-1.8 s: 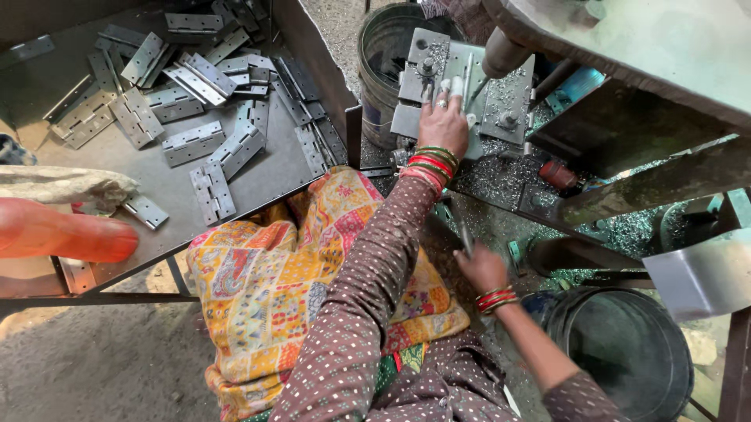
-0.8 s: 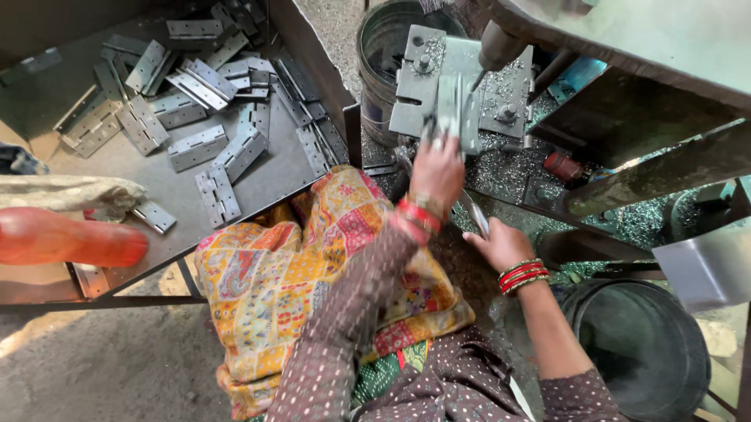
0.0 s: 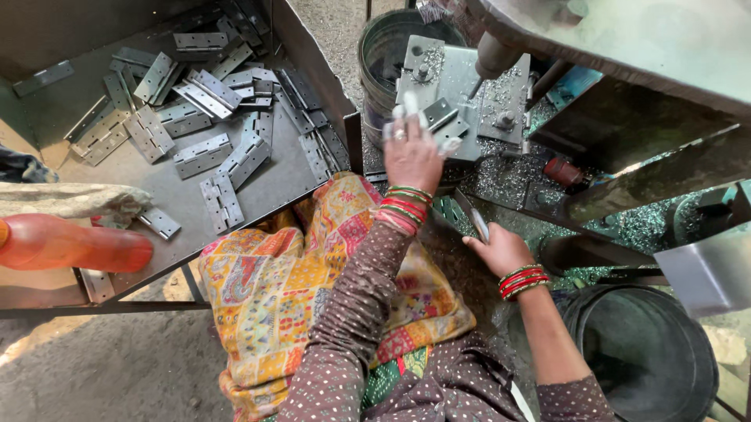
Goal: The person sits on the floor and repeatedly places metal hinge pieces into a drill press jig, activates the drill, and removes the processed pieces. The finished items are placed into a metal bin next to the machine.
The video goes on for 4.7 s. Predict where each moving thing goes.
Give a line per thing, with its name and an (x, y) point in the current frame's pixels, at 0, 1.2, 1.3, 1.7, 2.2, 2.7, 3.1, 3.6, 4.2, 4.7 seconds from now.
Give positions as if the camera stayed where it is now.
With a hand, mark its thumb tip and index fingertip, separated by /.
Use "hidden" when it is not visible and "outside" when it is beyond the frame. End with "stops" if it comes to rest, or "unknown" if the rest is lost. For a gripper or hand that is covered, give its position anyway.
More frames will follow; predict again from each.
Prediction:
steel butt hinge: (439, 123) (457, 124) (459, 117) (457, 122) (458, 104) (464, 88) (464, 69) (463, 76) stops
steel butt hinge: (222, 203) (222, 203) (222, 203) (222, 203) (222, 203) (222, 203) (222, 203) (185, 229) (188, 208) (352, 139)
metal drill press lever handle: (478, 223) (469, 239) (477, 224) (472, 238) (469, 237) (470, 237) (463, 238) (471, 233) stops
left hand: (438, 148)/(420, 131) (458, 146)/(448, 136) (458, 138)/(446, 133) (454, 154)/(445, 146) (452, 140)/(447, 130) (455, 136)/(451, 127) (451, 123)/(450, 126) (244, 186)/(217, 178) (209, 210)/(195, 202) (338, 139)/(329, 123)
right hand: (465, 240)/(490, 244) (460, 256)/(481, 252) (469, 247)/(493, 246) (461, 257)/(485, 259) (457, 253)/(479, 250) (458, 252)/(478, 253) (458, 255)/(474, 256) (463, 257)/(482, 263) (461, 253)/(478, 261) (464, 251)/(483, 256)

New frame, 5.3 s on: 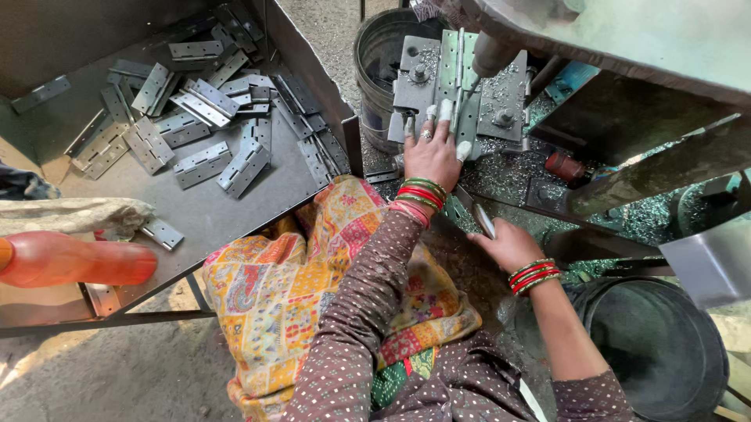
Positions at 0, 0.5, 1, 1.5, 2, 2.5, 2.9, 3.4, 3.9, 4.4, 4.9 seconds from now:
steel butt hinge: (456, 116) (451, 118) (453, 121) (447, 91) (448, 99) (457, 82) (456, 75) (456, 60) (455, 58) (456, 81) (468, 158)
metal drill press lever handle: (483, 220) (473, 228) (475, 230) (468, 228) (475, 227) (474, 228) (470, 233) (472, 230) (470, 229) (483, 211) (487, 216)
left hand: (459, 146)/(448, 131) (453, 143)/(444, 131) (451, 150)/(446, 135) (446, 130)/(440, 124) (447, 130)/(443, 118) (447, 115)/(446, 107) (450, 114)/(448, 107) (446, 90)/(445, 88) (445, 91)/(445, 90) (449, 111)/(448, 111) (457, 166)/(456, 156)
right hand: (471, 234)/(496, 237) (468, 248)/(489, 248) (468, 248)/(489, 249) (461, 244)/(482, 241) (466, 245)/(490, 246) (464, 245)/(484, 241) (458, 246)/(478, 244) (464, 244)/(484, 248) (465, 242)/(485, 243) (486, 212)/(501, 203) (497, 204)/(508, 198)

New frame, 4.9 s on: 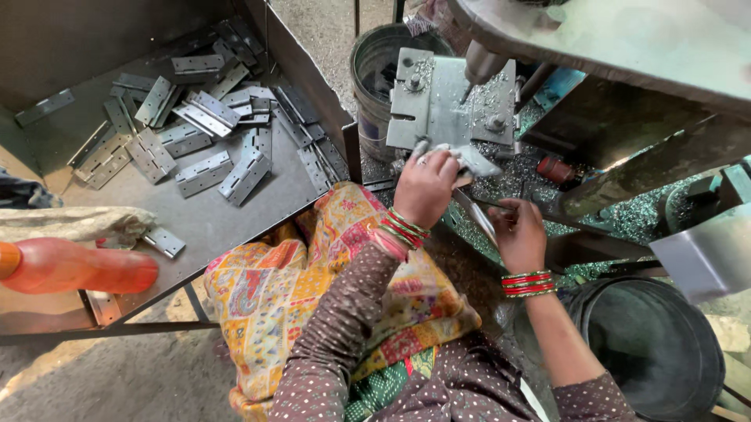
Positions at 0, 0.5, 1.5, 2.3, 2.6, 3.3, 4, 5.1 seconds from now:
steel butt hinge: (465, 162) (436, 133) (432, 119) (450, 123) (452, 120) (448, 105) (453, 93) (450, 73)
steel butt hinge: (245, 176) (245, 176) (245, 176) (245, 176) (245, 176) (245, 176) (245, 176) (218, 176)
metal drill press lever handle: (480, 218) (480, 218) (487, 217) (465, 237) (475, 221) (464, 236) (473, 230) (466, 219)
left hand: (453, 171)/(453, 161) (436, 140)/(422, 128) (427, 137)/(400, 121) (447, 146)/(440, 136) (446, 145)/(439, 133) (442, 135)/(438, 124) (444, 134)/(441, 127) (249, 182)/(235, 174)
right hand: (493, 208)/(503, 203) (511, 208)/(515, 204) (497, 208)/(505, 207) (458, 251)/(476, 242) (474, 244)/(494, 237) (458, 249)/(475, 241) (464, 248)/(485, 240) (462, 241)/(483, 242)

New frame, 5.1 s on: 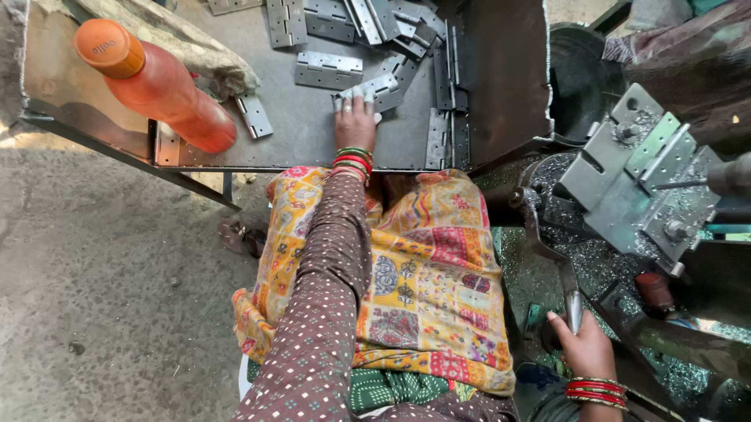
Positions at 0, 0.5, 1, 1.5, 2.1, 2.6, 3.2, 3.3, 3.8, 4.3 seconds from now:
steel butt hinge: (662, 152) (662, 152) (662, 152) (662, 152) (662, 152) (678, 139) hidden hidden hidden hidden
steel butt hinge: (367, 97) (385, 99) (689, 207) (680, 235) (691, 229) (697, 220) (694, 207) (700, 206) (712, 191) (721, 175)
metal drill press lever handle: (573, 302) (566, 296) (571, 305) (572, 305) (555, 299) (566, 302) (554, 302) (541, 305) stops
left hand: (375, 114)/(368, 97) (373, 111)/(373, 99) (585, 175)/(595, 152) (612, 234)/(610, 216) (614, 232)/(611, 215) (630, 233)/(618, 210) (616, 211)/(612, 201) (614, 213)/(613, 202) (626, 206)/(623, 197) (629, 190)/(618, 189)
right hand: (550, 316)/(566, 329) (545, 307)/(561, 315) (552, 315)/(572, 325) (555, 314)/(575, 323) (536, 314)/(557, 322) (548, 317)/(569, 327) (536, 314)/(555, 325) (528, 312)/(545, 318) stops

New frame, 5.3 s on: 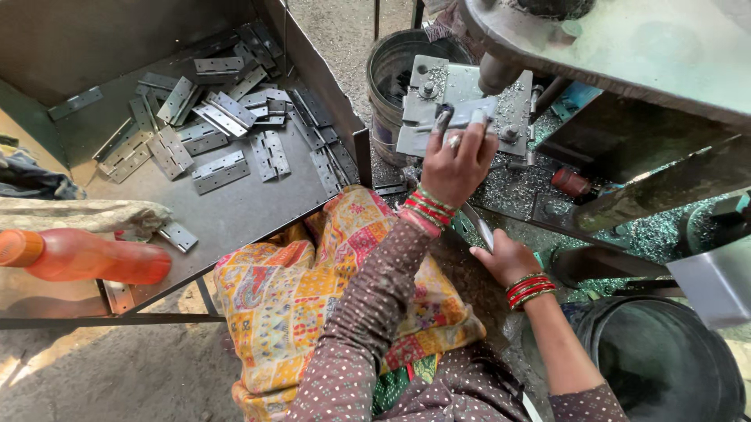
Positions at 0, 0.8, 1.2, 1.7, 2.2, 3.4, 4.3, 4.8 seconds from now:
steel butt hinge: (467, 116) (459, 132) (460, 135) (460, 130) (459, 111) (462, 98) (458, 85) (458, 85)
steel butt hinge: (270, 155) (270, 155) (270, 155) (270, 155) (270, 155) (270, 155) (244, 162) (270, 176)
metal drill press lever handle: (483, 231) (482, 235) (476, 249) (472, 248) (475, 246) (483, 233) (478, 233) (482, 218)
left hand: (487, 141)/(478, 143) (456, 161)/(451, 146) (461, 161)/(449, 147) (453, 166)/(448, 155) (453, 148)/(448, 141) (449, 145)/(450, 143) (282, 159)/(263, 148) (293, 181)/(289, 176)
right hand: (474, 251)/(498, 247) (473, 252)/(498, 250) (462, 261)/(483, 257) (464, 267)/(483, 258) (463, 261)/(482, 257) (476, 249)/(499, 246) (467, 251)/(490, 250) (469, 239)/(487, 240)

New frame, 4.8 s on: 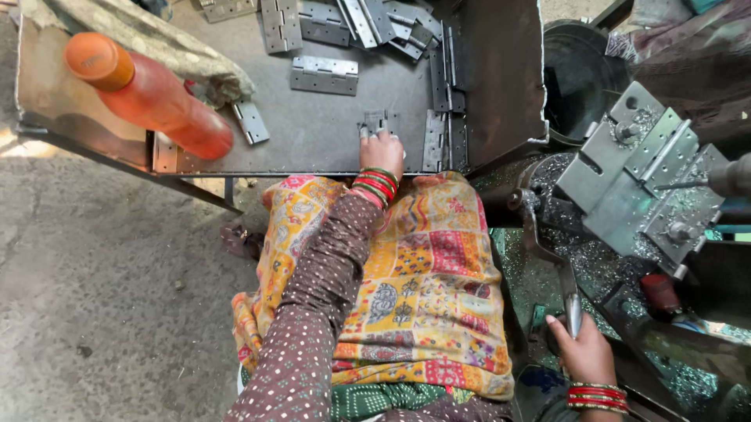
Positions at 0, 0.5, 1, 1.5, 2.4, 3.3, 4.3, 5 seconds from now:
steel butt hinge: (378, 129) (368, 137) (387, 165) (400, 193) (641, 227) (629, 239) (639, 226) (631, 242)
metal drill press lever handle: (573, 307) (565, 332) (558, 324) (555, 323) (572, 328) (542, 320) (545, 320) (550, 319)
left hand: (394, 145)/(391, 136) (387, 145)/(379, 122) (386, 160)/(388, 156) (407, 191)/(408, 183) (605, 252)/(599, 239) (597, 259)/(592, 244) (612, 247)/(604, 227) (605, 257)/(600, 238)
right hand: (548, 319)/(561, 328) (544, 342)/(554, 348) (537, 334)/(550, 345) (532, 334)/(544, 345) (551, 339)/(570, 345) (521, 332)/(541, 331) (529, 330)/(551, 335) (530, 333)/(553, 335)

